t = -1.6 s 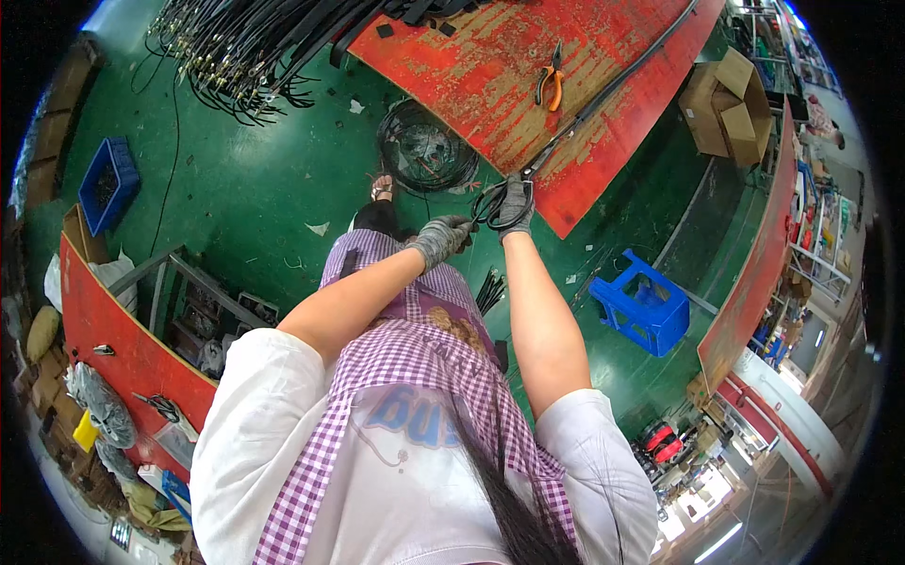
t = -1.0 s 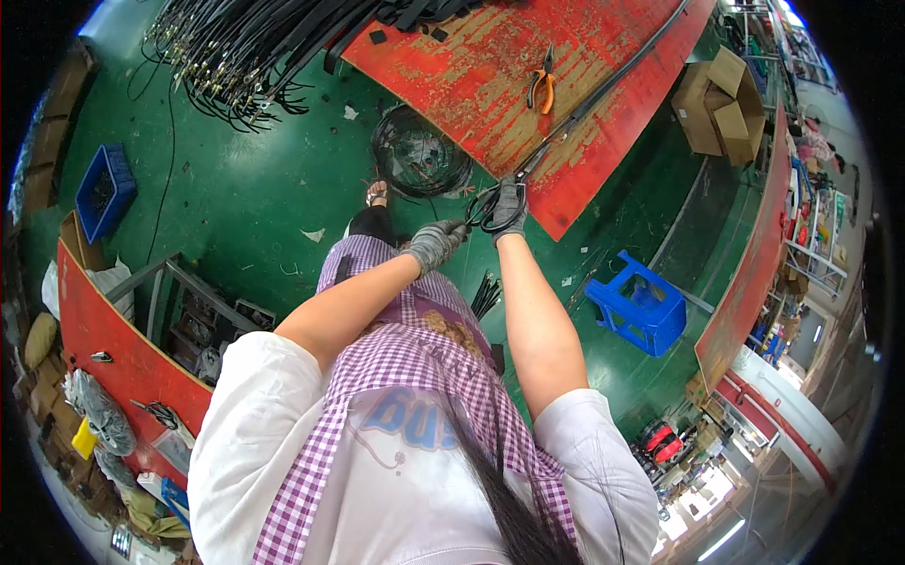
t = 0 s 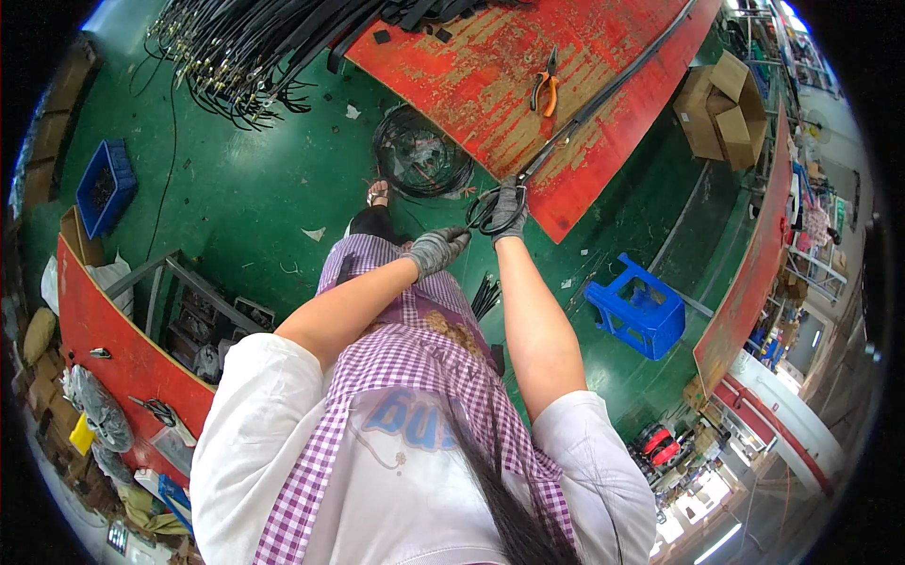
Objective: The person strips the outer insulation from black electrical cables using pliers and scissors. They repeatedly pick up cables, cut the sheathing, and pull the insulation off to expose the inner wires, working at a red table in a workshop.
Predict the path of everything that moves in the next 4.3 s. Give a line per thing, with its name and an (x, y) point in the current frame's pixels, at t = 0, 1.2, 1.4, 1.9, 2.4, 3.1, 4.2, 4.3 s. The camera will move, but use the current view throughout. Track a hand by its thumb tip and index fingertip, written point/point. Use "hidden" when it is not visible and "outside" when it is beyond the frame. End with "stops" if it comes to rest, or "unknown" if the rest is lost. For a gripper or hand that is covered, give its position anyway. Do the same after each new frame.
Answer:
large black scissors: (512, 189) (504, 275) (499, 264) (495, 246) (494, 79) stops
long black sleeved cable: (621, 79) (621, 79) (621, 79) (621, 79) (621, 79) (671, 47) outside outside
thin black wire from a coil: (419, 223) (413, 215) (413, 211) (421, 206) hidden hidden (479, 197) (477, 198)
left hand: (463, 237)/(464, 235) (461, 230)/(466, 232) (458, 230)/(464, 233) (450, 228)/(450, 230) (489, 184)/(488, 188) (593, 118)/(591, 122) outside outside
right hand: (508, 179)/(502, 187) (500, 278)/(501, 271) (489, 265)/(489, 259) (485, 252)/(488, 249) (485, 102)/(501, 92) (515, 291)/(522, 279) (470, 223)/(473, 215) (466, 223)/(470, 215)

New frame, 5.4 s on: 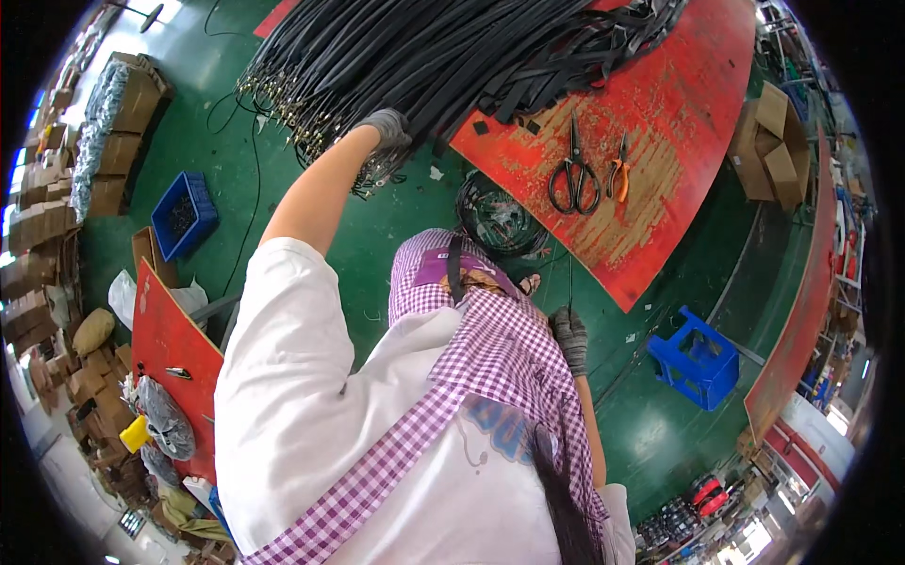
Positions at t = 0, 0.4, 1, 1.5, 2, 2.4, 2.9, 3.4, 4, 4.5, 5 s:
long black sleeved cable: (460, 49) (453, 59) (492, 27) hidden hidden hidden hidden hidden hidden hidden hidden
long flat black sleeve: hidden hidden hidden hidden hidden outside outside (737, 19) (715, 112) (711, 160) (711, 160)
thin black wire from a coil: (570, 282) (577, 288) (568, 269) hidden hidden hidden hidden hidden hidden (497, 312) (603, 372)
left hand: (407, 141)/(401, 130) (398, 149)/(393, 138) (398, 147)/(394, 145) (572, 182)/(575, 189) (546, 156)/(543, 150) (547, 165)/(544, 159) (546, 167)/(547, 159) (540, 156)/(537, 151) (545, 165)/(541, 164) (545, 295)/(544, 293) (575, 377)/(572, 372)
right hand: (555, 319)/(556, 314) (553, 331)/(560, 316) (548, 304)/(559, 283) (540, 231)/(540, 214) (618, 95)/(614, 102) (609, 7)/(612, 10) outside (735, 30)/(728, 30) (636, 203)/(628, 204) (534, 350)/(534, 344) (432, 473)/(435, 472)

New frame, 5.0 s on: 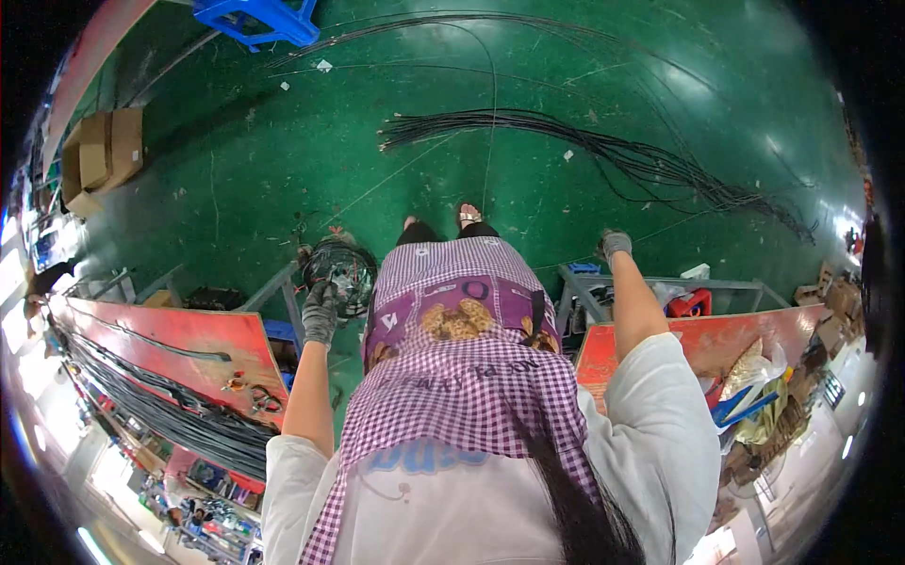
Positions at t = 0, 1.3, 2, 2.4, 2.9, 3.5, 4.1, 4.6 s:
black cable with ring terminal: hidden (409, 118) (401, 110) (408, 102) (421, 119) (383, 74) (428, 81) hidden
thin steel cable with brass fitting: hidden (409, 47) (409, 47) (456, 45) (399, 54) (472, 20) outside (428, 25)
thin black wire from a coil: (301, 254) (369, 139) (373, 118) (378, 110) (380, 140) hidden hidden hidden
left hand: (328, 289)/(331, 286) (373, 139)/(374, 141) (384, 116)/(387, 118) (390, 108)/(395, 113) (397, 126)/(402, 127) (332, 59)/(342, 60) (332, 55)/(344, 55) (503, 89)/(508, 84)
right hand: (597, 249)/(597, 240) (403, 117)/(407, 113) (436, 69)/(435, 69) (476, 60)/(493, 55) (445, 88)/(446, 89) (562, 125)/(557, 117) unknown

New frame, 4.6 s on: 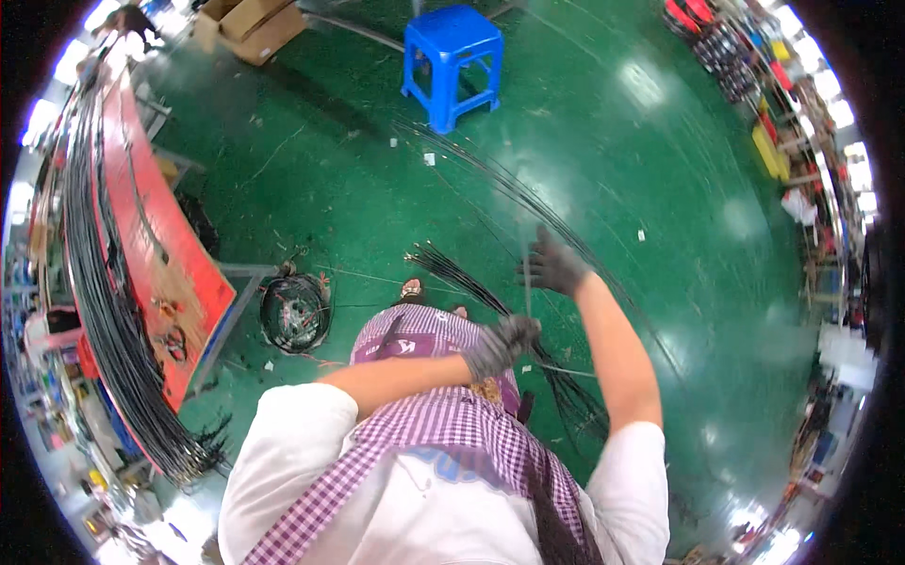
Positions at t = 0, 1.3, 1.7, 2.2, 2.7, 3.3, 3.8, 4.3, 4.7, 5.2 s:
black cable with ring terminal: hidden (209, 412) (208, 437) (221, 451) (230, 455) (254, 464) (284, 497) (255, 469) (267, 462) (272, 474)
thin steel cable with brass fitting: (529, 297) (219, 293) (230, 447) (229, 448) (238, 459) (191, 479) (225, 501) (216, 481) (238, 490) (250, 500)
thin black wire from a coil: hidden hidden (143, 406) (153, 422) (155, 428) (193, 443) (232, 455) hidden hidden hidden
left hand: (528, 331)/(532, 329) (139, 384)/(144, 376) (139, 395)/(145, 387) (152, 410)/(157, 403) (155, 417)/(158, 406) (205, 431)/(214, 424) (244, 461)/(242, 442) (245, 450)/(226, 434) (284, 445)/(288, 435) (296, 473)/(285, 449)
right hand: (543, 230)/(526, 250) (380, 391)/(370, 361) (341, 451)/(343, 442) (353, 442)/(353, 434) (360, 447)/(360, 438) (314, 463)/(312, 454) (251, 469)/(237, 454) (226, 473)/(220, 456) (247, 497)/(235, 474) (260, 495)/(248, 483)

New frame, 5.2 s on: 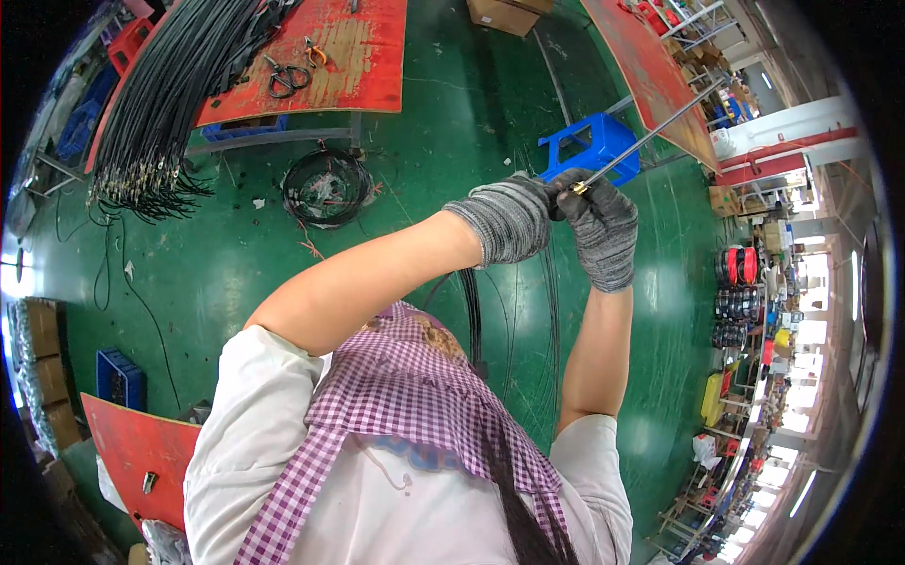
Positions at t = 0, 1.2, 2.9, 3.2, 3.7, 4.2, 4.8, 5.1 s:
orange-handled pliers: (314, 54) (314, 54) (314, 54) (313, 49) (275, 61) stops
black cable with ring terminal: (554, 201) (347, 145) (318, 126) (279, 109) (270, 99) (276, 104) (324, 135) (319, 131)
thin steel cable with brass fitting: (581, 186) (356, 125) (322, 114) (282, 102) (273, 93) (280, 98) (334, 78) (334, 79)
metal pull rod with green loop: hidden hidden (359, 23) (359, 23) (359, 23) (339, 41) (320, 41) (328, 75)
left hand: (534, 226)/(541, 204) (349, 147)/(361, 140) (318, 125)/(326, 125) (278, 108)/(284, 114) (269, 97)/(274, 103) (275, 102)/(280, 108) (334, 83)/(339, 93) (331, 85)/(338, 93)
right hand: (559, 196)/(561, 179) (345, 133)/(343, 136) (338, 103)/(337, 87) (300, 73)/(320, 51) (350, 62)/(367, 61) (349, 66)/(349, 67) (319, 99)/(317, 90) (344, 110)/(350, 106)

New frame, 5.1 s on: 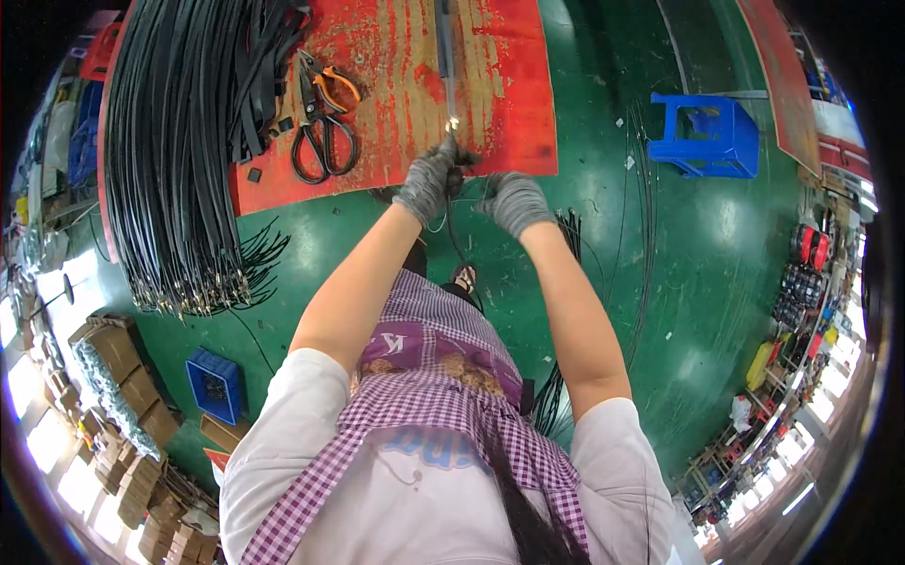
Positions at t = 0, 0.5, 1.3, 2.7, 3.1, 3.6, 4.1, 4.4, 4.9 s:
black cable with ring terminal: (451, 233) (427, 219) (373, 241) (503, 248) (514, 263) (498, 272) (496, 270) (482, 269) (468, 204)
thin steel cable with brass fitting: (452, 124) (460, 116) (386, 226) (527, 245) (538, 257) (517, 262) (500, 251) (483, 254) (469, 188)
metal pull rod with green loop: (460, 158) (448, 116) (421, 108) (504, 177) (519, 181) (513, 167) (488, 132) (455, 135) (447, 131)
left hand: (451, 139)/(464, 151) (456, 133)/(459, 138) (373, 243)/(379, 254) (505, 261)/(518, 239) (498, 280)/(521, 257) (483, 292)/(498, 277) (435, 65)/(440, 74) (442, 12)/(454, 25) (446, 10)/(444, 31)
right hand: (485, 194)/(487, 176) (458, 145)/(460, 136) (427, 143)/(431, 125) (517, 274)/(518, 236) (511, 284)/(511, 246) (503, 282)/(499, 258) (502, 277)/(479, 279) (474, 284)/(470, 280) (464, 205)/(457, 218)

